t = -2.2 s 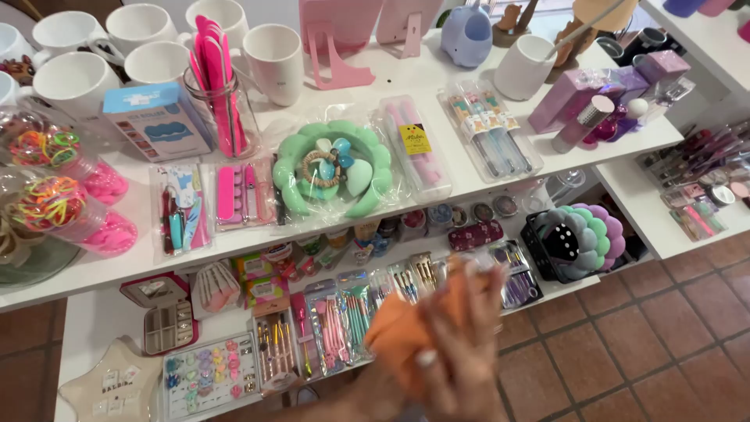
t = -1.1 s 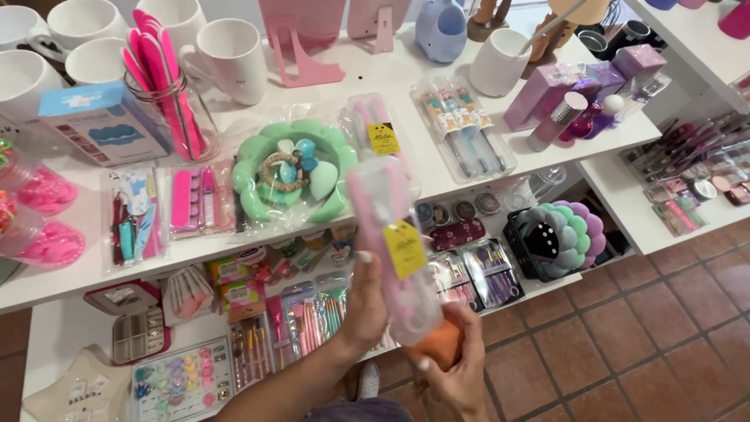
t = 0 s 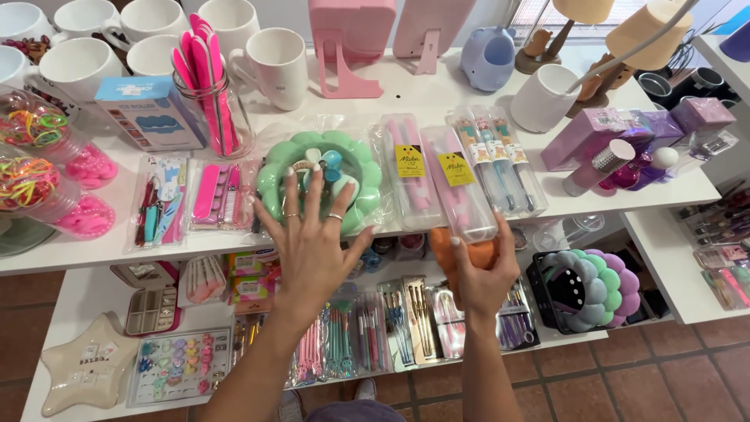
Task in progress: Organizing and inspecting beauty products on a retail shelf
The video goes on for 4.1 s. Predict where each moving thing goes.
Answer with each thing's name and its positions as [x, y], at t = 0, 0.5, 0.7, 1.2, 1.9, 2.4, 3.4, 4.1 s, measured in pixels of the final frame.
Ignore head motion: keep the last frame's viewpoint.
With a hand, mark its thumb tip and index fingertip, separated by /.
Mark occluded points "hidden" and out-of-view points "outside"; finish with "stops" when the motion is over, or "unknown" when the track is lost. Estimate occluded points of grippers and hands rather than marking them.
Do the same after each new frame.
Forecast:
orange cloth: [451, 250] [454, 247] [451, 253] [442, 306] [432, 336] [397, 360] [303, 395] [353, 363]
pink toothbrush case with yellow label: [457, 182] [455, 165] stops
clear bottle of colorful hair elastics: [53, 199] [53, 199] [53, 199] [53, 199] [53, 199] [53, 199] [273, 352] [82, 195]
left hand: [375, 225]/[350, 189] [380, 225]/[362, 187] [380, 229]/[360, 188] [261, 220]/[241, 189] [249, 240]/[220, 187] [115, 199]/outside [269, 382]/[213, 344] [111, 222]/[20, 206]
right hand: [453, 236]/[496, 212] [456, 223]/[495, 194] [448, 238]/[512, 206] [451, 287]/[495, 252] [435, 315]/[439, 298] [405, 351]/[411, 317] [300, 352]/[296, 339] [357, 355]/[355, 323]

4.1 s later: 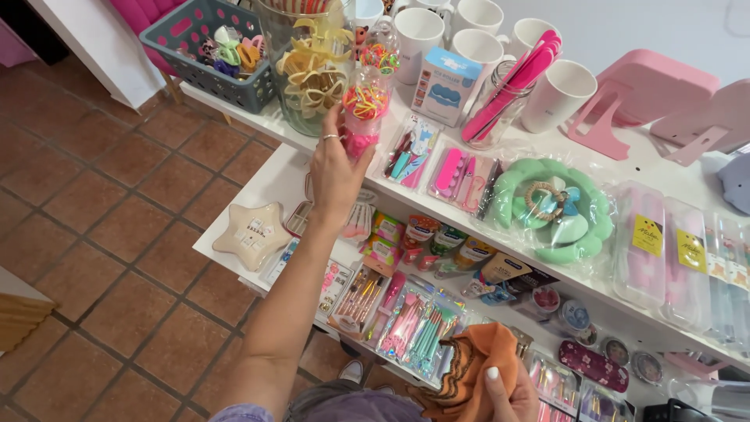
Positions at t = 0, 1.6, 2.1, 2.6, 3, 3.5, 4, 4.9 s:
orange cloth: [476, 369] [490, 378] [498, 395] outside outside outside outside outside
right hand: [490, 366]/[490, 338] [492, 384]/[482, 353] [497, 403]/[495, 381] outside/[520, 419] outside/[583, 417] outside outside outside

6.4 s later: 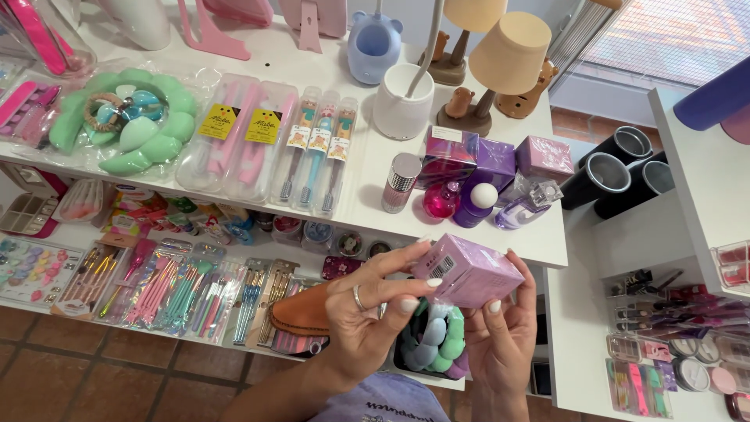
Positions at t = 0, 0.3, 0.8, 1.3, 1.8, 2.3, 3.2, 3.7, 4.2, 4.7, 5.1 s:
lilac perfume box with barcode: [469, 272] [476, 276] [480, 288] [481, 287] [450, 299] [435, 317] [453, 329] [437, 328] [446, 320] [441, 324] [439, 323]
left hand: [410, 298]/[432, 285] [439, 316]/[424, 279] [426, 295]/[424, 290] [418, 299]/[415, 296] [457, 352]/[440, 264] [470, 386]/[437, 274] [433, 316]/[425, 274] [430, 328]/[458, 271] [448, 319]/[456, 316] [435, 312]/[445, 293] [436, 310]/[443, 291]
right hand: [490, 301]/[512, 257] [499, 308]/[523, 264] [499, 322]/[534, 279] [506, 320]/[524, 271] [509, 317]/[465, 282] [444, 343]/[470, 302] [446, 348]/[479, 304] [441, 353]/[482, 312] [445, 346]/[496, 304] [446, 346]/[490, 306] [447, 345]/[484, 318]

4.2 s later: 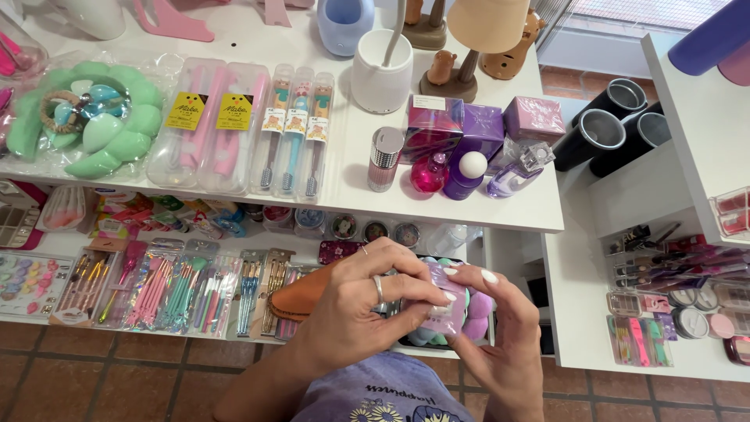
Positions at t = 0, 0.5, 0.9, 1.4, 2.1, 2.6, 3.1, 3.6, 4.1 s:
lilac perfume box with barcode: [441, 299] [436, 302] [434, 301] [441, 300] [461, 280] [462, 278] [443, 297] [443, 290] [439, 305]
left hand: [440, 300]/[447, 297] [426, 294]/[433, 274] [426, 292]/[432, 272] [428, 299]/[426, 295] [432, 304]/[431, 299] [432, 303]/[422, 300] [391, 269]/[391, 271] [440, 313]/[432, 253] [421, 280]/[425, 271]
right hand: [441, 325]/[489, 280] [443, 325]/[484, 282] [443, 323]/[478, 295] [445, 323]/[481, 287] [454, 304]/[483, 280] [454, 302]/[477, 284] [444, 314]/[467, 287] [447, 308]/[474, 282] [444, 322]/[467, 276]

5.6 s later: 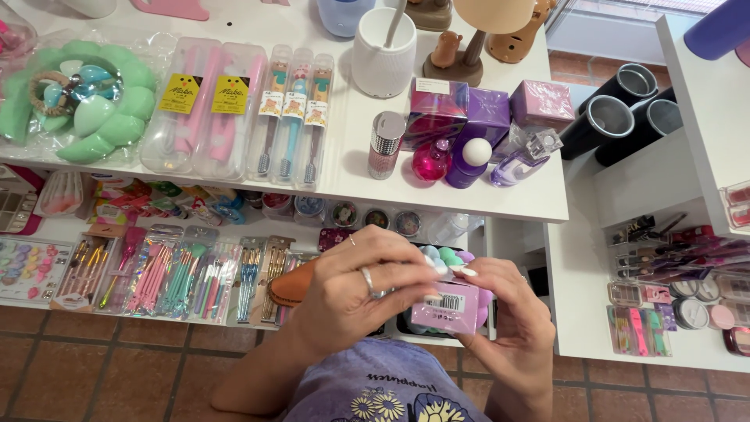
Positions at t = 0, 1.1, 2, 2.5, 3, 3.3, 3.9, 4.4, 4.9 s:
lilac perfume box with barcode: [446, 306] [450, 319] [446, 317] [449, 314] [457, 305] [448, 301] [449, 322] [449, 309] [436, 304]
left hand: [434, 292]/[437, 271] [423, 331]/[426, 314] [430, 316]/[435, 314] [425, 311]/[432, 299] [366, 267]/[399, 278] [396, 268]/[424, 259] [386, 205]/[385, 196] [353, 186]/[320, 132] [420, 298]/[420, 288]
right hand: [452, 321]/[467, 276] [456, 336]/[477, 304] [453, 333]/[472, 312] [454, 331]/[475, 301] [464, 324]/[485, 277] [448, 321]/[472, 279] [454, 348]/[460, 292] [452, 328]/[461, 284] [438, 319]/[462, 287]

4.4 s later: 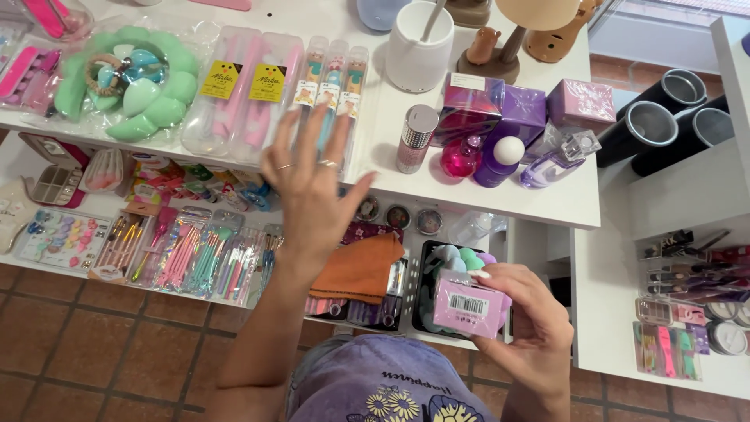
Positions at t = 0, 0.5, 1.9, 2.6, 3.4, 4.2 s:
lilac perfume box with barcode: [469, 305] [456, 297] [464, 299] [446, 306] [451, 307] [463, 293]
left hand: [380, 176]/[351, 120] [441, 288]/[442, 277] [440, 298]/[446, 295] [430, 301]/[428, 296] [424, 308]/[428, 294] [425, 303]/[438, 281]
right hand: [470, 324]/[482, 280] [457, 313]/[484, 282] [465, 322]/[484, 299] [460, 325]/[463, 304] [462, 329]/[480, 298] [463, 310]/[478, 292]

